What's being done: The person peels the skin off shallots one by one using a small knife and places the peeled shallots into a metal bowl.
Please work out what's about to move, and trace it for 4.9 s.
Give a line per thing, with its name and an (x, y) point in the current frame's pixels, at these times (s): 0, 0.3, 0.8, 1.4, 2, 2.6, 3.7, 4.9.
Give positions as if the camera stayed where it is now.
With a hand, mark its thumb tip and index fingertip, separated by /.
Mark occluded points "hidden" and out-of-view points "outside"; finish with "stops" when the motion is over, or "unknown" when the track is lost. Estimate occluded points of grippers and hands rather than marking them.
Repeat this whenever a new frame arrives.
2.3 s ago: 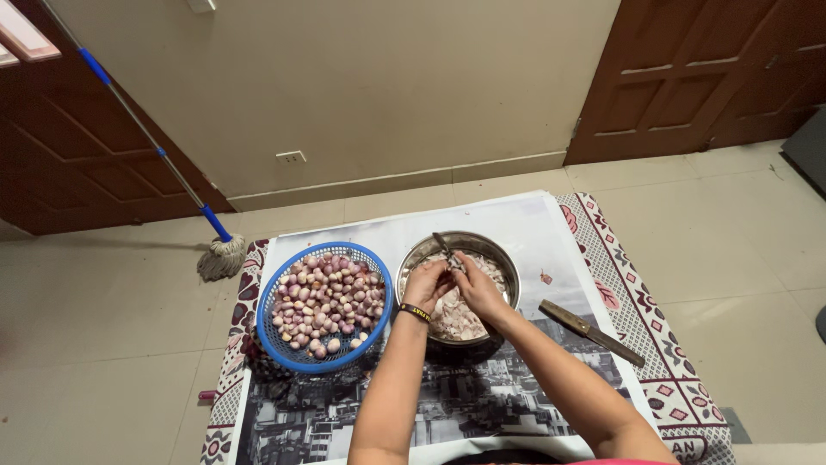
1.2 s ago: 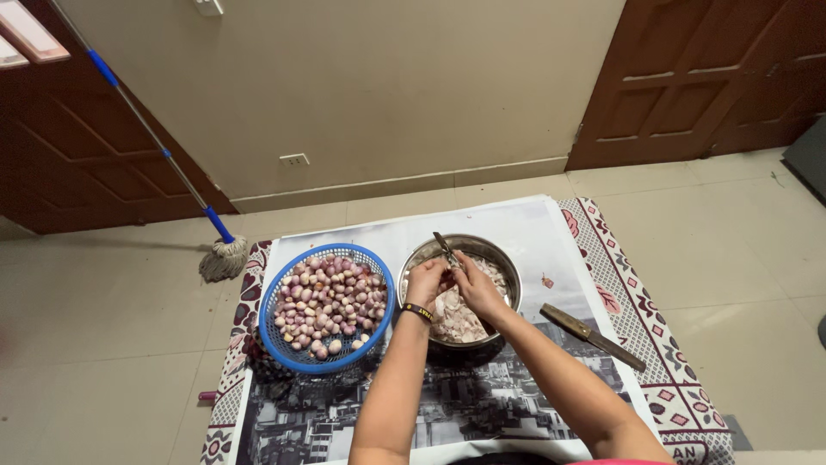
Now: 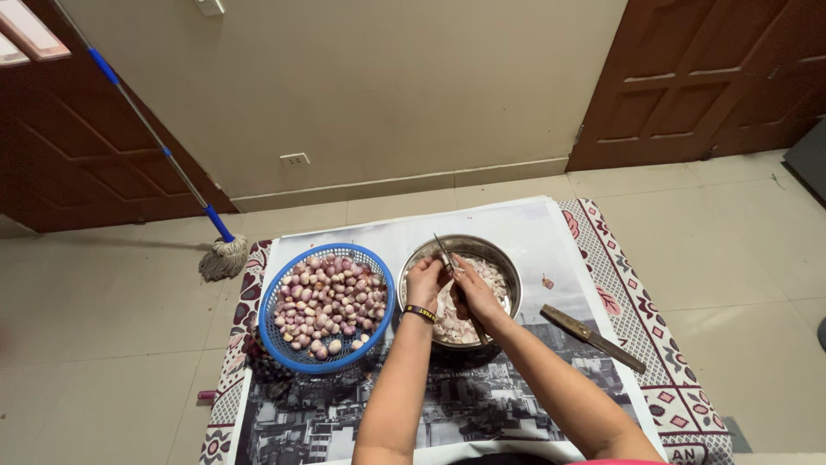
small dark-bladed knife: (449, 262) (441, 258) (441, 259) (447, 251) (441, 260) (439, 263) (466, 284) (473, 269)
small purple shallots: (440, 266) (436, 268) (435, 267) (447, 265) (439, 271) (436, 271) (452, 290) (457, 282)
left hand: (439, 260)/(442, 257) (438, 259)/(440, 258) (437, 259)/(441, 258) (444, 264)/(448, 264) (441, 264)/(446, 262) (436, 265)/(442, 263) (452, 291)/(452, 294) (459, 281)/(451, 279)
right hand: (457, 275)/(453, 256) (448, 282)/(450, 258) (448, 285)/(453, 262) (452, 273)/(458, 256) (450, 280)/(456, 261) (448, 285)/(453, 266) (467, 281)/(464, 287) (465, 279)/(465, 261)

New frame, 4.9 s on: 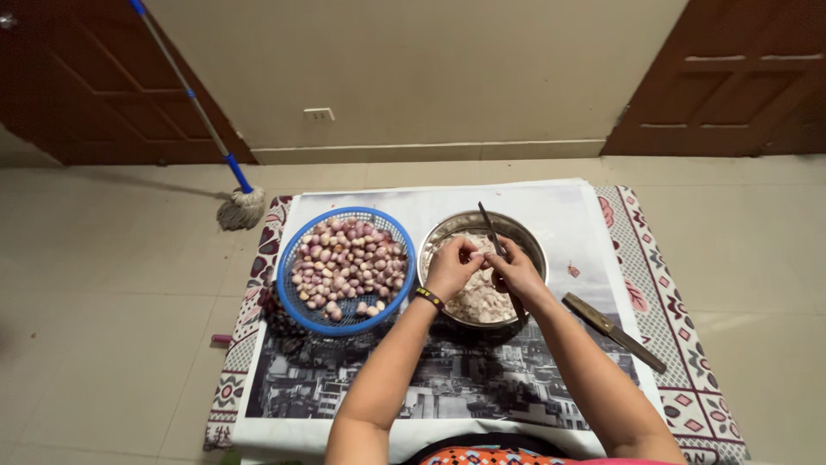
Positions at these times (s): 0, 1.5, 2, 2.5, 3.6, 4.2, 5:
small dark-bladed knife: (497, 245) (476, 242) (478, 233) (475, 230) (467, 234) (470, 228) (487, 256)
small purple shallots: (479, 257) (474, 251) (474, 250) (473, 247) (465, 245) (469, 245) (457, 254)
left hand: (481, 256)/(473, 253) (473, 249)/(474, 247) (474, 249)/(474, 250) (471, 246)/(472, 249) (465, 241)/(469, 242) (469, 244)/(472, 247) (459, 255)/(460, 243)

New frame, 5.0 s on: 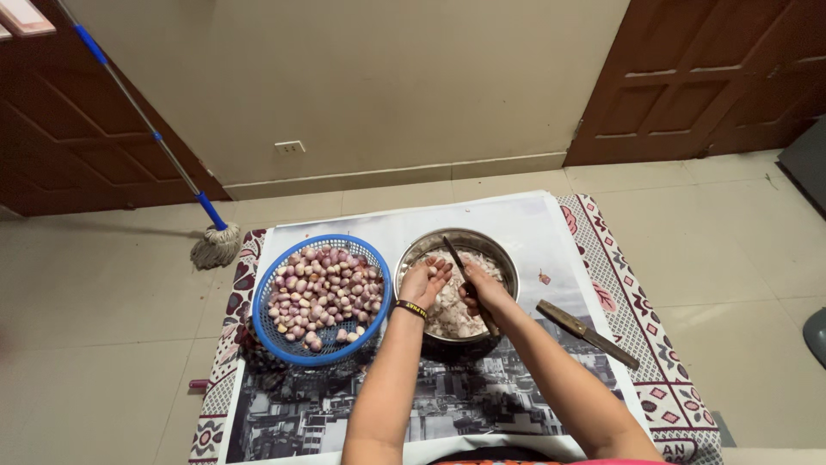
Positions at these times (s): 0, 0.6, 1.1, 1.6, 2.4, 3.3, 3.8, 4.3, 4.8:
small dark-bladed knife: (462, 270) (459, 265) (444, 255) (441, 251) (452, 245) (446, 251) stops
small purple shallots: (434, 270) (443, 264) (441, 264) (438, 260) (451, 258) (441, 259) stops
left hand: (436, 271)/(436, 259) (444, 262)/(443, 258) (441, 262)/(443, 259) (440, 256)/(442, 255) (448, 260)/(450, 258) (440, 253)/(443, 253) stops
right hand: (469, 270)/(460, 263) (466, 263)/(458, 284) (454, 281)/(456, 261) (453, 277)/(457, 257) (458, 263)/(462, 245) (454, 275)/(457, 256) stops

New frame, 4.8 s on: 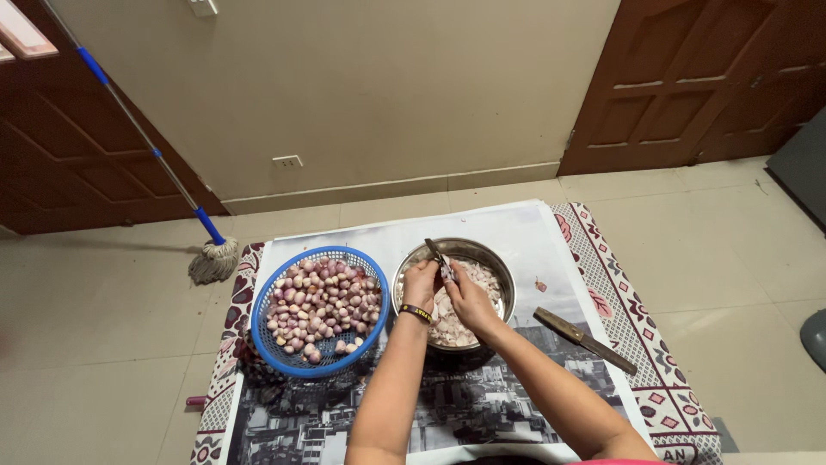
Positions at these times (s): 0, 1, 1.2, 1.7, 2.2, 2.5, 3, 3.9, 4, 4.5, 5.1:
small dark-bladed knife: (440, 260) (447, 253) (445, 259) (440, 260) (445, 255) (440, 257) (441, 254) (437, 257) (438, 255) (469, 287) (477, 296)
left hand: (437, 261)/(442, 261) (442, 263)/(443, 265) (440, 263)/(440, 264) (436, 262)/(441, 259) (443, 266)/(447, 268) (440, 268)/(446, 264) (442, 267)/(447, 267) (439, 266)/(444, 263) (440, 268)/(445, 265) (452, 287)/(450, 284) (352, 348)/(348, 342)
right hand: (449, 284)/(454, 262) (451, 273)/(455, 258) (448, 279)/(453, 260) (447, 284)/(451, 265) (450, 277)/(454, 262) (448, 281)/(453, 264) (449, 279)/(455, 263) (445, 280)/(451, 260) (446, 280)/(453, 263) (470, 285)/(465, 276) (479, 292)/(478, 303)

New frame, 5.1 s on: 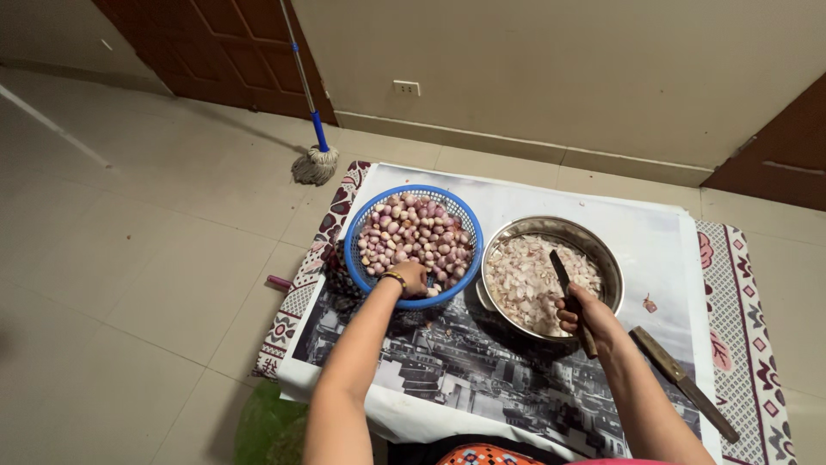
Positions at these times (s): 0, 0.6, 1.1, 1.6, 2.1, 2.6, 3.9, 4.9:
small dark-bladed knife: (567, 287) (566, 288) (562, 287) (551, 270) (567, 264) (561, 270) (561, 246) (556, 243)
small purple shallots: (427, 289) (432, 284) (450, 257) (535, 258) (554, 268) (538, 260) (547, 261) (542, 252)
left hand: (420, 291)/(417, 285) (441, 297)/(430, 290) (449, 257)/(457, 251) (536, 261)/(540, 255) (553, 271)/(555, 264) (533, 256)/(537, 256) (544, 258)/(544, 261) (545, 248)/(546, 250)
right hand: (571, 283)/(566, 294) (568, 288)/(562, 294) (568, 285)/(557, 302) (557, 284)/(552, 263) (560, 271)/(556, 262) (565, 275)/(562, 255) (558, 271)/(564, 255) (558, 267)/(566, 249)

